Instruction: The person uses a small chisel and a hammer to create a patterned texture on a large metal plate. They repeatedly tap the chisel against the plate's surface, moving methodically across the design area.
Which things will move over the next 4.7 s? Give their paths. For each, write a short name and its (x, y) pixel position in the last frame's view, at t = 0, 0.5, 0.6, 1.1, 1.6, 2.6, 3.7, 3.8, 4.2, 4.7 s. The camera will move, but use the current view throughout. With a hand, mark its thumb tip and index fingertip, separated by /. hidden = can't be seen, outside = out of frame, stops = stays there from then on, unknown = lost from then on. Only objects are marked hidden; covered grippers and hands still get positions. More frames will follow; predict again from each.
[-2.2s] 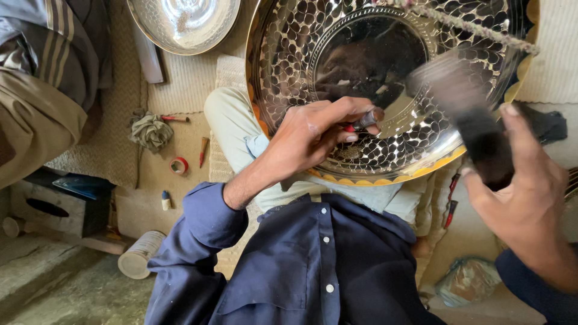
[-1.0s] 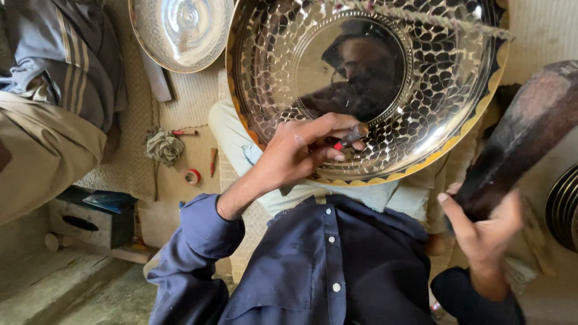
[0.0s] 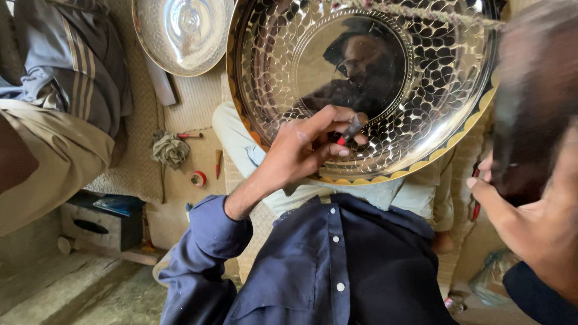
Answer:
small chisel with red band: (350, 132) (352, 132) (353, 133) (353, 133) (356, 135) (347, 129) (342, 123) (345, 126) stops
dark wooden mallet: (533, 108) (444, 114) (437, 127) (429, 125) (443, 129) (509, 151) (459, 104) (479, 95) (453, 107) (440, 108)
left hand: (343, 150)/(356, 116) (342, 147)/(360, 117) (343, 146)/(359, 116) (343, 147)/(362, 114) (345, 150)/(363, 118) (345, 144)/(352, 114) (344, 141)/(343, 112) (349, 142)/(350, 113) (343, 139)/(350, 113) (349, 140)/(354, 113)
right hand: (466, 178)/(507, 125) (479, 174)/(486, 109) (476, 182)/(481, 116) (473, 182)/(466, 119) (473, 182)/(488, 112) (427, 171)/(467, 149) (485, 159)/(488, 102) (493, 157)/(508, 118) (478, 162)/(476, 110) (477, 157)/(454, 108)

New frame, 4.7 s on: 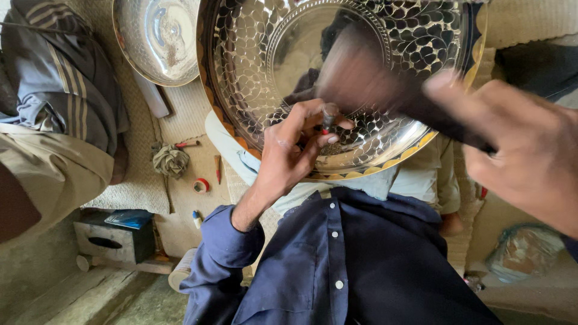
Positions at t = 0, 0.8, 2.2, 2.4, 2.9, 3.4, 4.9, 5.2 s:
small chisel with red band: (328, 121) (330, 120) (205, 93) (212, 93) (218, 94) (221, 93) (313, 127) (351, 146)
dark wooden mallet: (402, 95) (416, 83) (429, 175) (353, 210) (353, 210) (353, 210) (460, 163) (495, 168)
left hand: (331, 134)/(330, 106) (330, 132)/(332, 105) (217, 97)/(198, 86) (222, 102)/(208, 89) (228, 101)/(213, 88) (231, 100)/(216, 87) (312, 143)/(331, 115) (334, 165)/(369, 142)
right hand: (469, 137)/(435, 89) (476, 143)/(441, 85) (454, 186)/(453, 149) (401, 197)/(407, 181) (316, 248)/(302, 182) (321, 232)/(311, 178) (465, 175)/(466, 149) (477, 172)/(504, 155)

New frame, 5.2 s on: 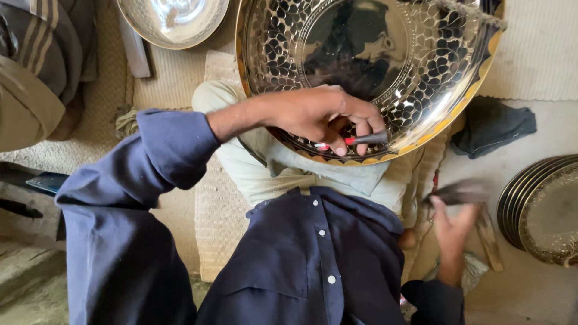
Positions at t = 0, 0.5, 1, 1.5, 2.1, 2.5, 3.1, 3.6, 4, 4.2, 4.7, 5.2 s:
small chisel with red band: (363, 140) (354, 161) (355, 162) (361, 157) (362, 156) (363, 157) (361, 156) (359, 156) (372, 110) (372, 114) (367, 149) (369, 142)
dark wooden mallet: (457, 195) (477, 222) (475, 227) (483, 234) (456, 192) (457, 187) (461, 183) (416, 183) (467, 208) (474, 210) (487, 208) (474, 184)
left hand: (341, 155)/(381, 139) (334, 168)/(375, 165) (337, 166)/(376, 166) (341, 171)/(381, 159) (344, 168)/(382, 156) (344, 166)/(384, 155) (344, 165)/(383, 156) (344, 163)/(383, 161) (357, 122)/(394, 110) (354, 137)/(387, 110) (347, 156)/(391, 143) (349, 157)/(383, 138)
right hand: (437, 199)/(460, 187) (419, 234)/(484, 226) (411, 216)/(471, 216) (415, 217)/(501, 231) (410, 207)/(452, 184) (412, 206)/(450, 184) (415, 203)/(456, 183) (417, 205)/(437, 181) (414, 200)/(470, 192) (410, 187)/(441, 184) (429, 207)/(507, 222) (415, 198)/(459, 189)

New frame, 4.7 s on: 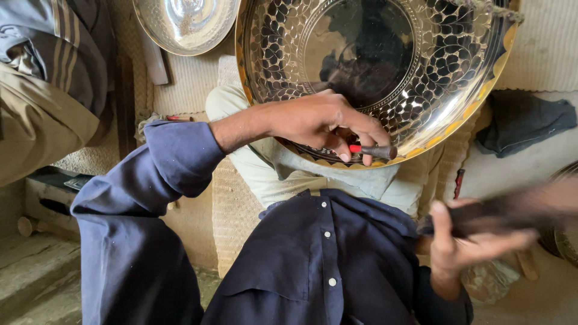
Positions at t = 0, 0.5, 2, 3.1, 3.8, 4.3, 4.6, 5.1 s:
small chisel with red band: (370, 151) (373, 143) (375, 140) (366, 111) (374, 132) (375, 124) stops
dark wooden mallet: (506, 211) (487, 186) (441, 152) (504, 192) (501, 194) (455, 130) (502, 121) (427, 124)
left hand: (351, 158)/(394, 144) (353, 159)/(387, 139) (351, 146)/(392, 138) (359, 127)/(388, 101) (357, 142)/(398, 120) (356, 133)/(395, 111) (355, 135)/(394, 109) (341, 130)/(395, 99)
right hand: (445, 209)/(532, 225) (428, 200)/(474, 190) (445, 189)/(477, 157) (426, 175)/(489, 165) (445, 190)/(546, 195) (438, 175)/(499, 143) (436, 170)/(477, 137) (448, 168)/(475, 120)

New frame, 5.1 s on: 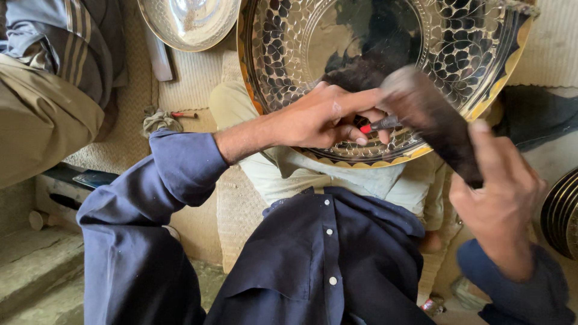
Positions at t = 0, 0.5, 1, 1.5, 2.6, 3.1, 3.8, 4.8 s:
small chisel with red band: (379, 125) (383, 124) (381, 127) (380, 111) (382, 113) (386, 112) (382, 116) (381, 104)
dark wooden mallet: (433, 122) (502, 113) (437, 128) (535, 121) (441, 112) (495, 99) (444, 117) (531, 163)
left hand: (345, 128)/(400, 97) (349, 128)/(396, 109) (352, 130)/(404, 99) (366, 127)/(397, 96) (374, 127)/(394, 100) (374, 130)/(399, 97) (372, 125)/(395, 103) (370, 115)/(400, 91)
right hand: (455, 167)/(484, 118) (457, 167)/(503, 121) (458, 165)/(507, 116) (464, 160)/(531, 122) (470, 155)/(497, 102) (470, 158)/(514, 99) (473, 149)/(516, 91) (465, 172)/(560, 167)

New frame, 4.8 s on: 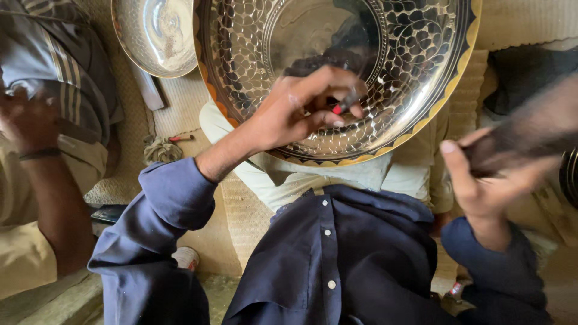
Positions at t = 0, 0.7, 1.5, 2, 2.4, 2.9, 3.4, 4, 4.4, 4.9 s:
small chisel with red band: (347, 101) (357, 105) (352, 109) (358, 109) (360, 110) (362, 102) (363, 110) (364, 104) stops
dark wooden mallet: (524, 131) (531, 115) (409, 94) (486, 75) (480, 79) (494, 141) (436, 126) (485, 84) (461, 82) (506, 92)
left hand: (340, 113)/(361, 85) (350, 122)/(368, 88) (350, 122)/(367, 74) (348, 123)/(363, 92) (346, 123)/(365, 93) (352, 121)/(369, 91) (345, 115)/(375, 93) (350, 118)/(372, 84) (354, 121)/(368, 89) (350, 120)/(365, 90)
right hand: (458, 151)/(555, 130) (453, 134)/(482, 114) (455, 129)/(462, 75) (452, 134)/(476, 72) (453, 137)/(486, 75) (428, 146)/(510, 129) (454, 142)/(476, 122) (458, 128)/(501, 74) (470, 126)/(492, 93) (459, 125)/(515, 68)

